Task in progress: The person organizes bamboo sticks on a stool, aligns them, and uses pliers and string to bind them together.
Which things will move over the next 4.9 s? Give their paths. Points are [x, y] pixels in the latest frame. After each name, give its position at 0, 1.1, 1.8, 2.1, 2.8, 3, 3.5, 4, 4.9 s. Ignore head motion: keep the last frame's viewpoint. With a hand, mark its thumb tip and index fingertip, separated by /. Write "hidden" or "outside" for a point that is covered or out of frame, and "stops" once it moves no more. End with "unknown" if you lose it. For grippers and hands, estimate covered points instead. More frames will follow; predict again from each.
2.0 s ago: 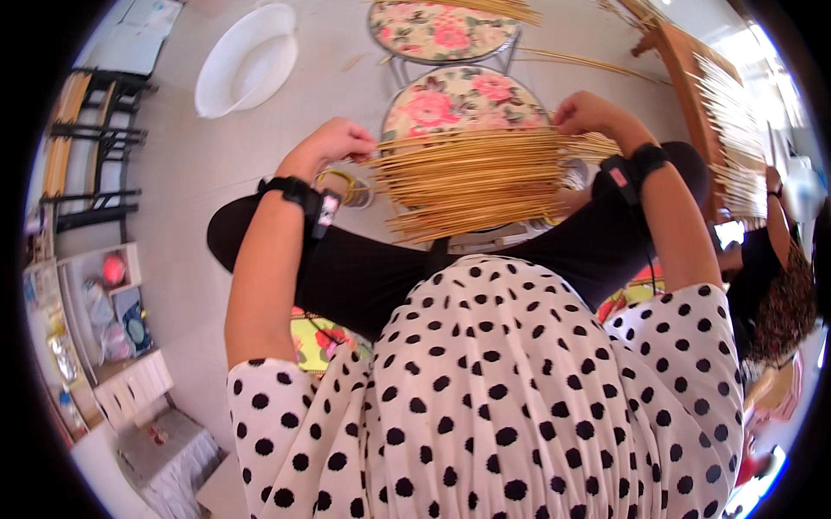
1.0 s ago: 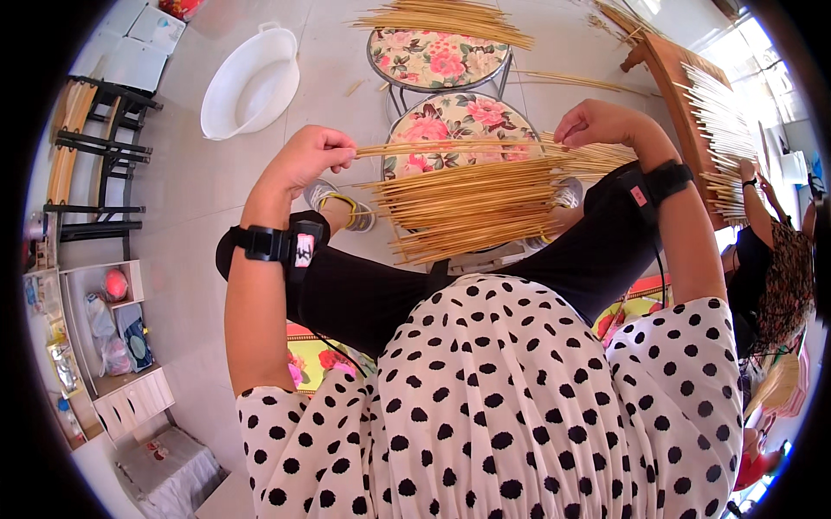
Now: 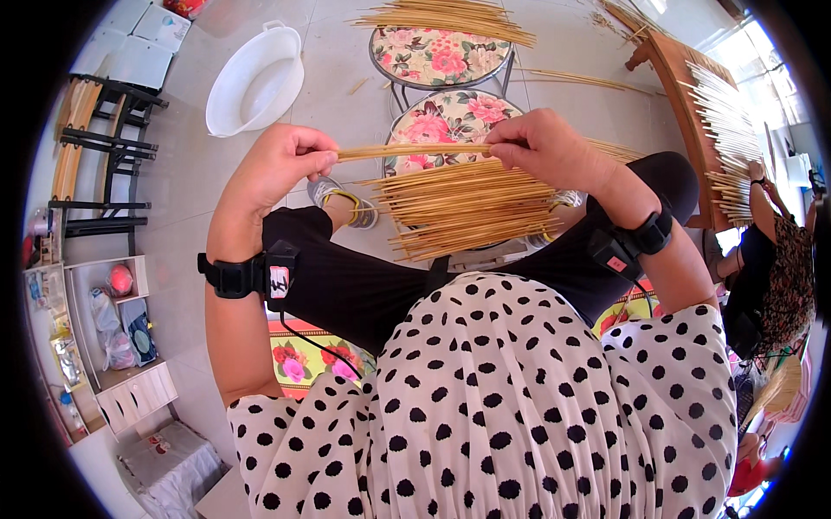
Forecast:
small bunch of bamboo sticks: [461, 149] [466, 151] [482, 164] [480, 164] [526, 69] [534, 58] [545, 56] [544, 52] [491, 65]
left hand: [334, 158]/[336, 161] [353, 152]/[351, 139] [471, 168]/[466, 163] [468, 166]/[463, 161] [365, 73]/[361, 73] [417, 102]/[410, 107] [448, 117]/[446, 114] [457, 126]/[454, 126] [429, 76]/[430, 75]
right hand: [497, 149]/[492, 148] [496, 148]/[494, 147] [502, 165]/[497, 166] [495, 163]/[492, 162] [538, 80]/[532, 86] [543, 68]/[534, 74] [553, 64]/[540, 67] [550, 61]/[540, 64] [499, 73]/[491, 81]

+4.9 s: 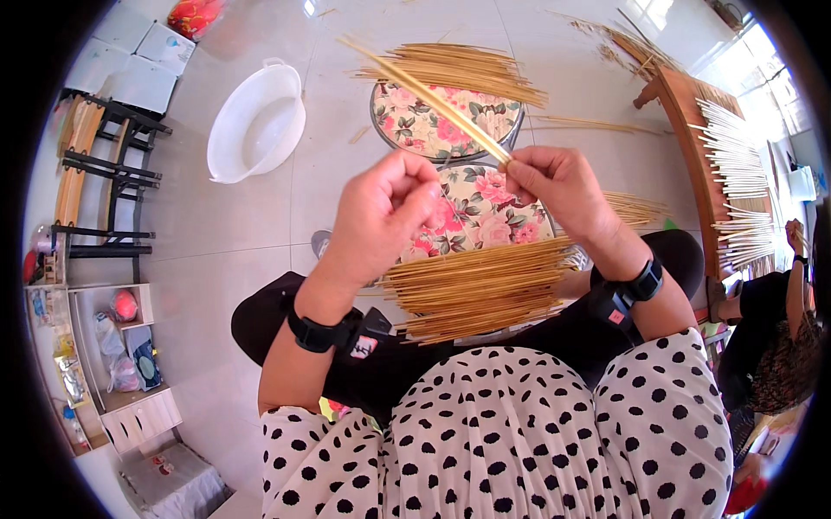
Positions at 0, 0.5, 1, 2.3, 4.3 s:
small bunch of bamboo sticks: [500, 154] [502, 182] stops
needle with thin white string: [439, 180] [472, 217] [480, 214] [487, 200] [488, 200]
left hand: [432, 188]/[433, 185] [464, 224]/[462, 221] [467, 229]/[467, 222] [467, 226]/[473, 209] [466, 228]/[471, 211]
right hand: [509, 166]/[499, 171] [510, 189]/[498, 195] stops

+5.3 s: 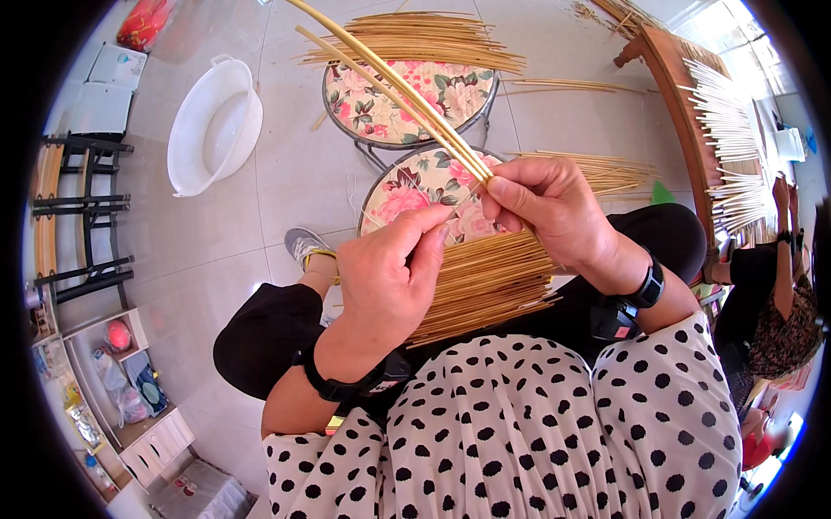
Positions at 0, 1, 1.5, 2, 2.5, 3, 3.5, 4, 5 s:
small bunch of bamboo sticks: [482, 174] [477, 182] [466, 187] [470, 155] [463, 157] [452, 164] [440, 161] [429, 200] [442, 189]
needle with thin white string: [464, 199] [458, 203] [455, 200] [460, 175] [455, 169] [445, 168] [434, 146] [413, 106] [443, 167]
left hand: [434, 227]/[440, 210] [436, 221]/[443, 208] [439, 210]/[441, 202] [447, 187]/[449, 185] [443, 179]/[447, 179] [443, 166]/[441, 173] [429, 146]/[418, 153] [395, 73]/[387, 88] [427, 180]/[432, 165]
right hand: [491, 181]/[474, 194] [483, 193]/[463, 199] [469, 201]/[471, 207] [475, 174]/[479, 151] [467, 177]/[469, 155] [460, 180]/[460, 162] [458, 179]/[451, 165] [454, 202]/[435, 189] [476, 195]/[465, 188]

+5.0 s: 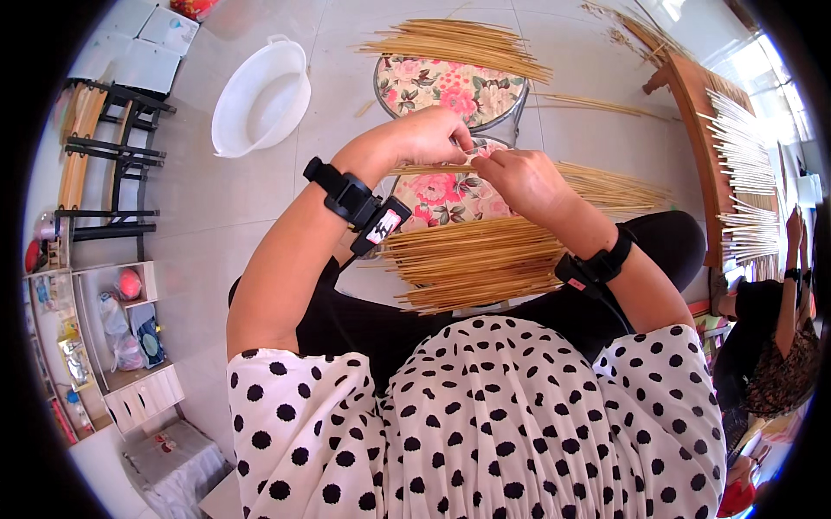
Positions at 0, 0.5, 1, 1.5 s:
small bunch of bamboo sticks: [469, 169] [465, 186] stops
needle with thin white string: [471, 152] [458, 124] [461, 113] [469, 170]
left hand: [457, 160]/[463, 150] [447, 114]/[443, 115] [441, 112]/[449, 106] [461, 172]/[461, 169]
right hand: [498, 178]/[488, 170] [491, 192]/[480, 184] [486, 193]/[481, 185] [481, 195]/[477, 184]

